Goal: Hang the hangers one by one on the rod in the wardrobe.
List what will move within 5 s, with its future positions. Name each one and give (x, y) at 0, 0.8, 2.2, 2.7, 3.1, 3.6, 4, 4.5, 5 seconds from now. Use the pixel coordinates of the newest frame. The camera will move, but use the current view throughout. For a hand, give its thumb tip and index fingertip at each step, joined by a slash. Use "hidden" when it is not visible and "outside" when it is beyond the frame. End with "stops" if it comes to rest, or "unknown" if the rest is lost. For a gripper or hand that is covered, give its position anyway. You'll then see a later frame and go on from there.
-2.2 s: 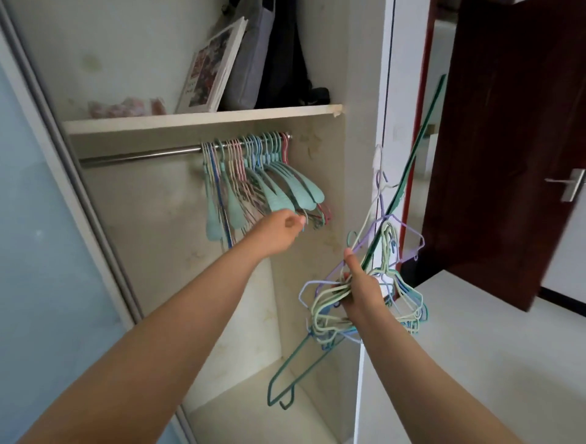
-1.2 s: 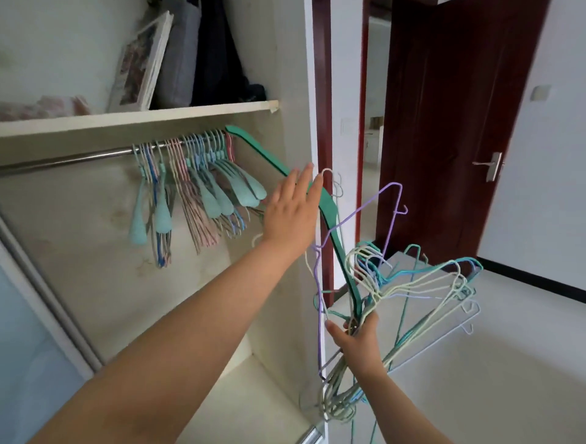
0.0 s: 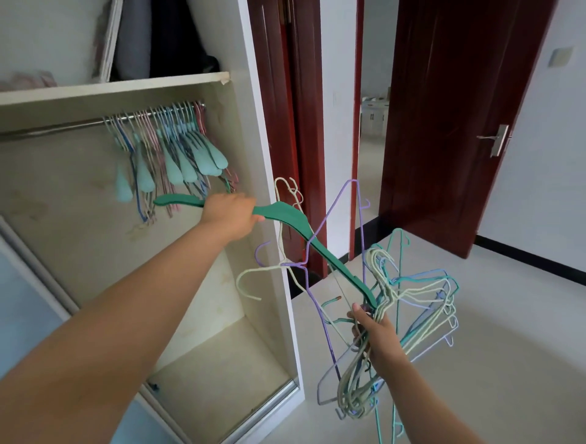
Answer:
bunch of wire hangers: (398, 325) (393, 312) (335, 273) (333, 260) (332, 253) (304, 257) (303, 256) (322, 282) (345, 326)
thick dark green hanger: (284, 216) (285, 208) (130, 175) (109, 140) (108, 147) (108, 155) (100, 165) stops
purple wire hanger: (334, 261) (330, 254) (318, 208) (327, 202) (333, 199) (305, 205) (298, 204) (306, 218) (299, 269)
cream wire hanger: (302, 261) (294, 265) (285, 206) (301, 196) (311, 190) (284, 192) (277, 189) (276, 212) (262, 266)
large green wire hanger: (385, 334) (380, 304) hidden hidden hidden hidden (286, 264) (310, 284) (320, 332)
left hand: (264, 210)/(247, 208) (262, 222)/(242, 241) (121, 205)/(116, 204) (96, 167)/(98, 164) unknown
right hand: (351, 307)/(352, 313) (359, 300)/(356, 312) (319, 257)/(315, 263) unknown

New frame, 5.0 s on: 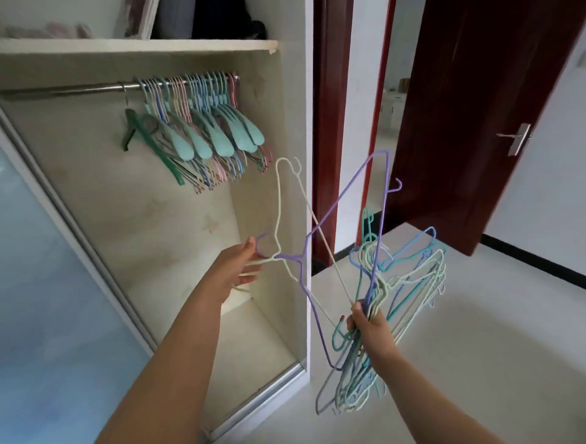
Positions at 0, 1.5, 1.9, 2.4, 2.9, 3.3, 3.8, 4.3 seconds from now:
bunch of wire hangers: (389, 311) (229, 293) (227, 280) (225, 290) (219, 296) (215, 297) (206, 308) (200, 316)
purple wire hanger: (341, 252) (205, 253) (191, 250) (182, 246) (171, 263) (177, 238) (179, 231) (178, 221)
cream wire hanger: (302, 247) (192, 244) (177, 250) (169, 248) (166, 266) (172, 227) (179, 228) (172, 237)
large green wire hanger: (362, 316) (210, 340) (223, 314) (217, 314) (220, 319) (211, 325) (190, 328) (174, 332)
left hand: (256, 238)/(265, 250) (186, 262)/(203, 259) (163, 262)/(221, 262) (203, 250)/(228, 261) (214, 274)/(218, 275) (215, 261)/(222, 271) (211, 273)/(206, 287) (200, 300)/(196, 299)
right hand: (355, 304)/(354, 315) (216, 279)/(214, 282) (206, 272)/(204, 274) (210, 266)/(220, 263) (194, 272)/(208, 274) (222, 249)/(223, 260) (234, 228)/(231, 243) (231, 232)/(228, 243)

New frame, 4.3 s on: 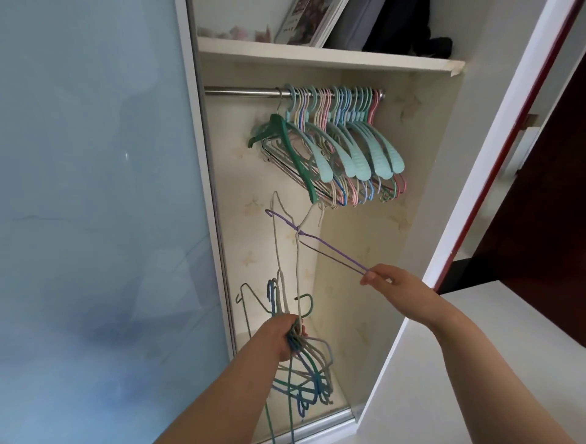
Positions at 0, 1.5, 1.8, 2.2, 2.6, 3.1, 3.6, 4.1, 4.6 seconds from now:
bunch of wire hangers: (300, 348) (283, 344) (277, 312) (273, 291) (277, 294) (284, 296) (274, 315) (290, 307) (293, 313)
purple wire hanger: (320, 247) (289, 259) (261, 171) (264, 149) (276, 162) stops
cream wire hanger: (287, 252) (257, 266) (246, 241) (239, 219) (247, 218) (268, 210) (302, 231) (301, 279) (301, 328)
large green wire hanger: (272, 357) (259, 359) (260, 330) (256, 312) (258, 325) (263, 322) (260, 341) (273, 328) (276, 349)
left hand: (301, 328)/(300, 327) (285, 324)/(284, 323) (269, 306)/(273, 291) (269, 272)/(270, 270) (277, 267)/(281, 271) (289, 260)/(289, 274) (280, 284)/(274, 293) (302, 281)/(301, 286) (302, 285)/(287, 287)
right hand: (367, 271)/(359, 282) (318, 270)/(315, 283) (291, 194)/(281, 205) (285, 159)/(281, 167) (262, 236)/(278, 246) (292, 238)/(287, 244) (336, 232)/(333, 239) (316, 275)/(316, 293) (337, 305)/(347, 331)

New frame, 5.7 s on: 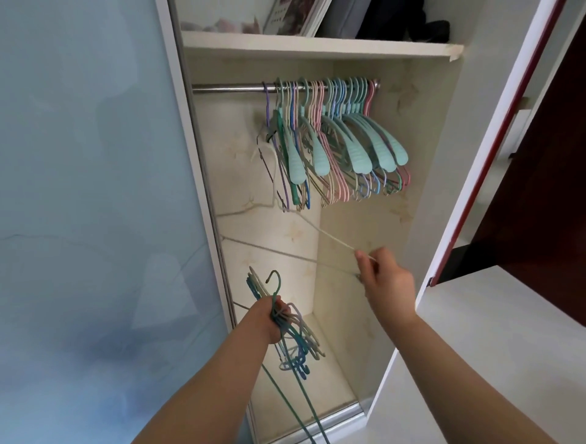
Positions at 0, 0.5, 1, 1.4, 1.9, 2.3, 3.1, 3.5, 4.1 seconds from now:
bunch of wire hangers: (286, 325) (282, 296) (278, 294) (290, 300) (280, 287) (273, 282) (275, 266) (272, 267) (275, 255)
cream wire hanger: (284, 233) (261, 143) (276, 162) (274, 153) (274, 153) (274, 153) (274, 153) (274, 153) hidden
small bunch of pale green wire hangers: hidden hidden hidden (289, 294) (289, 269) (274, 227) (269, 184) (260, 208) (262, 142)
teal wire hanger: hidden hidden hidden hidden (285, 295) (285, 297) (283, 264) (280, 264) (283, 250)
blue wire hanger: hidden hidden hidden hidden (274, 292) (274, 290) (276, 272) (272, 271) (275, 259)
large green wire hanger: (284, 362) (275, 332) (271, 326) (270, 320) (256, 298) (262, 317) (267, 290) (267, 291) (268, 280)
lavender wire hanger: hidden hidden hidden hidden hidden hidden (290, 262) (287, 257) (294, 242)
left hand: (283, 300)/(277, 305) (276, 268)/(278, 269) (273, 266)/(278, 263) (293, 281)/(299, 273) (284, 264)/(286, 255) (271, 257)/(271, 255) (245, 235)/(249, 235) (238, 237)/(244, 233) (246, 220)/(253, 219)
right hand: (360, 252)/(370, 268) (307, 158)/(301, 131) (299, 191)/(316, 185) (294, 299)/(296, 315) (310, 279)/(309, 298) (308, 239)/(305, 258) (291, 197)/(293, 211) (280, 216)/(283, 229) (272, 150)/(272, 157)

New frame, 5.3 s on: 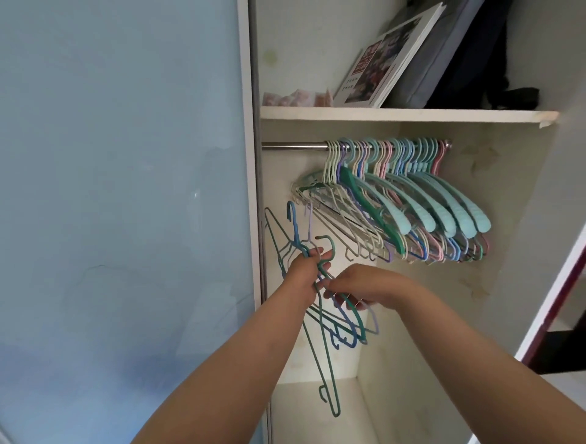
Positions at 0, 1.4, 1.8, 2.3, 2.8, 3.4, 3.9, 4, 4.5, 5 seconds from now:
bunch of wire hangers: (325, 298) (301, 296) (301, 296) (314, 288) (306, 286) hidden hidden hidden hidden hidden
teal wire hanger: (331, 293) (300, 191) (312, 205) stops
blue wire hanger: (313, 288) (295, 283) (295, 285) (311, 277) (306, 268) (312, 197) (322, 205) stops
large green wire hanger: (307, 311) (298, 319) (298, 323) (312, 309) (303, 309) (299, 301) (318, 301) (318, 292) (315, 213) (308, 210)
lavender wire hanger: (341, 288) (318, 190) (324, 200) (323, 203) (323, 203) hidden hidden hidden hidden hidden
left hand: (319, 253)/(325, 248) (289, 256)/(302, 244) (290, 252)/(300, 250) (305, 246)/(313, 246) (299, 238)/(302, 232) (292, 239)/(299, 235) (306, 240)/(311, 232) (308, 231)/(308, 232) (314, 230)/(307, 221) (306, 244)/(299, 239)
right hand: (322, 280)/(329, 299) (323, 196)/(313, 205) (330, 215)/(335, 215) (335, 248)/(336, 259) (323, 278)/(319, 293) (341, 230)/(337, 228) (332, 289)/(336, 307) (325, 327)/(328, 330) (336, 225)/(324, 251) (321, 218)/(319, 239)

